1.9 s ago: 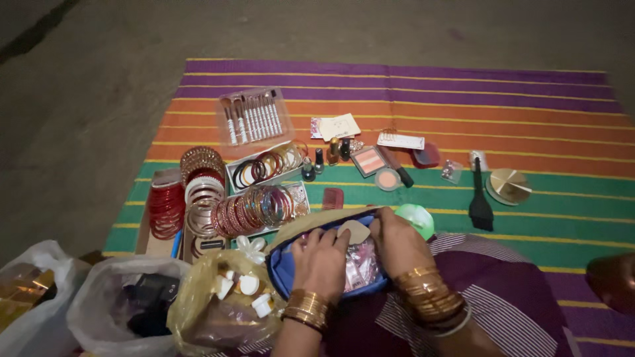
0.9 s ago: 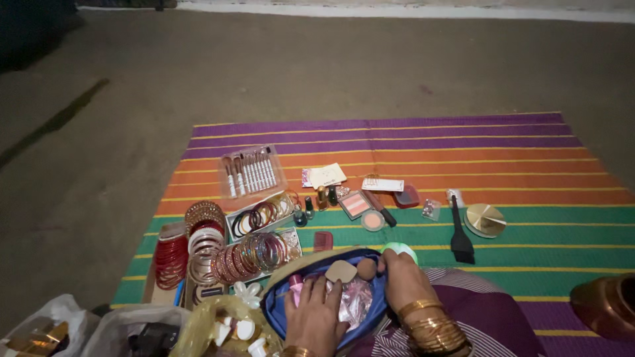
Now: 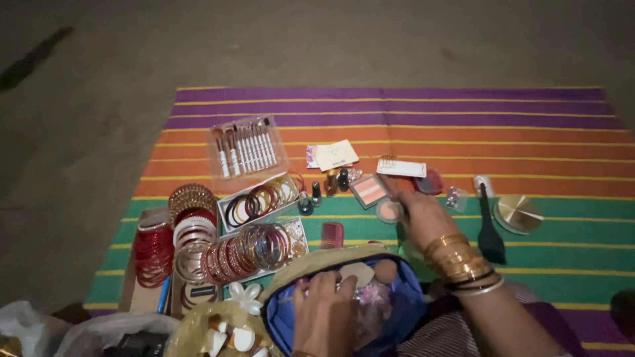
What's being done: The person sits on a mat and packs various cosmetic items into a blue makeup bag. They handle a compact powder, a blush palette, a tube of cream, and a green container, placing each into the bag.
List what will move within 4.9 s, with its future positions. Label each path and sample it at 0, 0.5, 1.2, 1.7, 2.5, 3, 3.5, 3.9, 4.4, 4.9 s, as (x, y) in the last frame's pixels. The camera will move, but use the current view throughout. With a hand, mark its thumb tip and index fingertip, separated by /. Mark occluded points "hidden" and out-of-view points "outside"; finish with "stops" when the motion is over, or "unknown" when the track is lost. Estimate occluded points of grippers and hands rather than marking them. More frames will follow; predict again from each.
small round peach powder compact with clear lid: (388, 211) (385, 209) (391, 213) (381, 316) (368, 325) (363, 312) (363, 308) (359, 310) stops
left hand: (360, 306)/(353, 274) (353, 303)/(355, 281) (360, 316)/(356, 285) (349, 298)/(375, 294) (340, 300)/(360, 290) (337, 292)/(356, 295) (335, 285)/(360, 275) (332, 288)/(358, 281) stops
right hand: (400, 213)/(398, 201) (394, 222)/(383, 195) (380, 225)/(399, 197) (389, 351)/(380, 291) outside/(366, 297) (374, 343)/(368, 286) (374, 332)/(368, 285) (378, 329)/(365, 285) (381, 329)/(365, 288) (378, 333)/(366, 292)

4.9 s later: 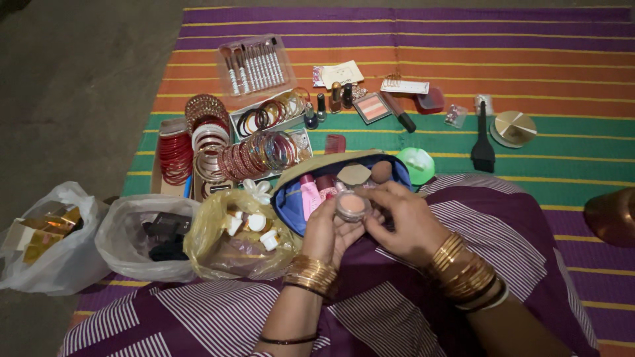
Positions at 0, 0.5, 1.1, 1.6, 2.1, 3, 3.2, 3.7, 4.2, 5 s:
small round peach powder compact with clear lid: (352, 205) (352, 198) (353, 200) (361, 210) (362, 211) (357, 211) (357, 210) (350, 209) (353, 212) (355, 231)
left hand: (333, 196)/(352, 196) (331, 193)/(347, 193) (358, 209)/(351, 188) (349, 201)/(361, 198) (350, 206)/(360, 196) (354, 207)/(356, 190) (352, 206)/(352, 186) (346, 203)/(345, 185) (337, 206)/(354, 188) (337, 199)/(371, 199)
right hand: (367, 220)/(359, 190) (366, 215)/(362, 192) (361, 226)/(348, 179) (361, 233)/(352, 190) (360, 229)/(352, 191) (369, 220)/(356, 194) (366, 217)/(359, 197) (359, 215)/(356, 198) (373, 200)/(366, 184) (378, 185)/(366, 180)

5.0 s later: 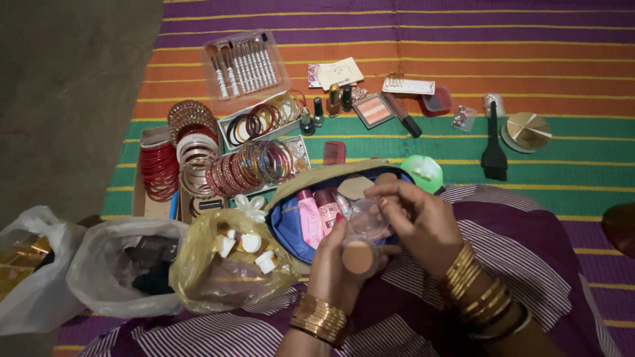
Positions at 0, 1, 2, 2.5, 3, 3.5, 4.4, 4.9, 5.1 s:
small round peach powder compact with clear lid: (359, 253) (349, 238) (359, 248) (346, 238) (346, 234) (330, 230) (332, 228) (335, 232) (340, 232)
left hand: (339, 217)/(376, 215) (331, 210)/(363, 190) (340, 210)/(375, 200) (326, 201)/(354, 180) (321, 205)/(351, 183) (300, 200)/(325, 178) (301, 200)/(326, 174) (307, 201)/(335, 177) (311, 198)/(343, 177)
right hand: (384, 202)/(370, 196) (343, 227)/(395, 162) (375, 204)/(385, 181) (349, 289)/(346, 224) (338, 305)/(335, 240) (346, 301)/(334, 260) (367, 270)/(350, 248) (374, 261)/(359, 239) (373, 255)/(358, 226)

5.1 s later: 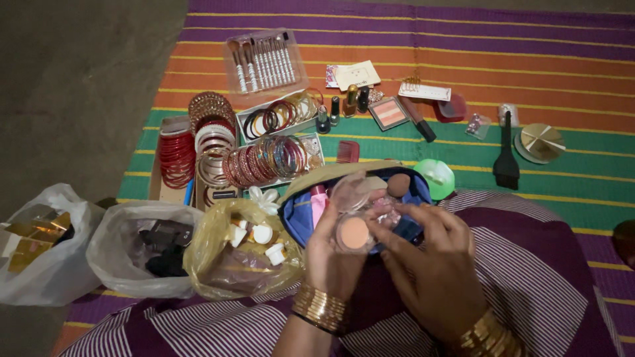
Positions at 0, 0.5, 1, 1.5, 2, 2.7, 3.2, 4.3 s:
left hand: (328, 194)/(360, 176) (324, 196)/(354, 177) (338, 202)/(370, 182) (341, 201)/(372, 182) (341, 199)/(372, 178) (328, 194)/(358, 174) (334, 196)/(367, 175) (344, 199)/(378, 192)
right hand: (387, 253)/(373, 224) (387, 251)/(379, 230) (373, 257)/(363, 225) (374, 255)/(364, 226) (368, 261)/(359, 235) (374, 270)/(368, 252) (388, 250)/(378, 226) (394, 202)/(391, 199)

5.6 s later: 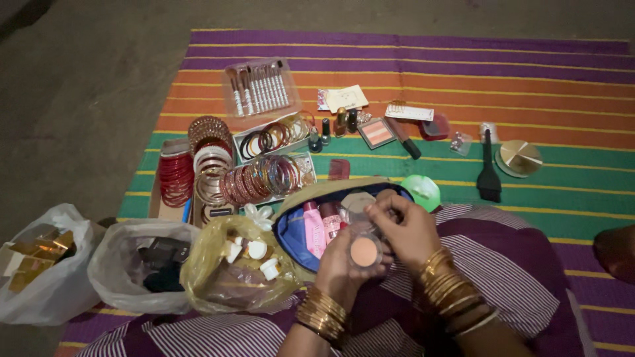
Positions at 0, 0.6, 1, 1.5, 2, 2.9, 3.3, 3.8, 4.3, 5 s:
small round peach powder compact with clear lid: (364, 249) (367, 250) (363, 251) (363, 251) (363, 248) (352, 241) (351, 240) (359, 237) stops
left hand: (344, 225)/(372, 227) (348, 227)/(376, 232) (346, 227)/(374, 229) (347, 226)/(372, 230) (346, 224)/(372, 233) (332, 218)/(359, 214) (335, 222)/(357, 210) (337, 223)/(359, 205) (350, 222)/(361, 206) (350, 224)/(362, 207)
right hand: (370, 211)/(375, 215) (370, 205)/(377, 206) (362, 224)/(369, 215) (362, 226)/(371, 213) (361, 224)/(374, 204) (372, 226)/(372, 213) (367, 262)/(367, 249) (375, 252)/(373, 223) (373, 247)/(370, 215) (371, 246)/(369, 217)

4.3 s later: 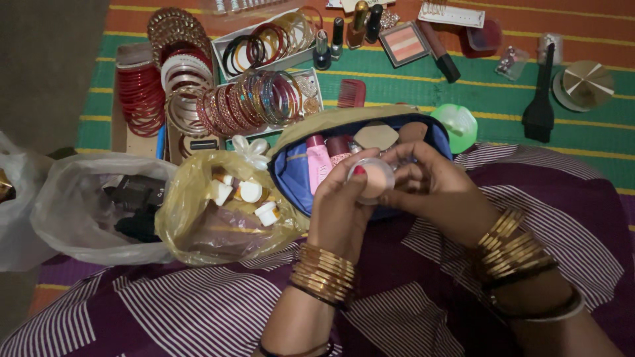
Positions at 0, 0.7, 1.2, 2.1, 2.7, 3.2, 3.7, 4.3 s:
small round peach powder compact with clear lid: (371, 181) (370, 182) (368, 184) (365, 193) (373, 194) stops
left hand: (361, 170)/(375, 152) (362, 172)/(376, 153) (359, 174)/(374, 156) (381, 192)/(378, 166) (382, 206)/(383, 168) (365, 196)/(362, 171) (366, 195)/(362, 171) (361, 190)/(365, 172)
right hand: (386, 198)/(384, 162) (383, 197)/(383, 165) (382, 198)/(382, 169) (378, 215)/(379, 190) (385, 214)/(380, 189) (394, 198)/(389, 182) stops

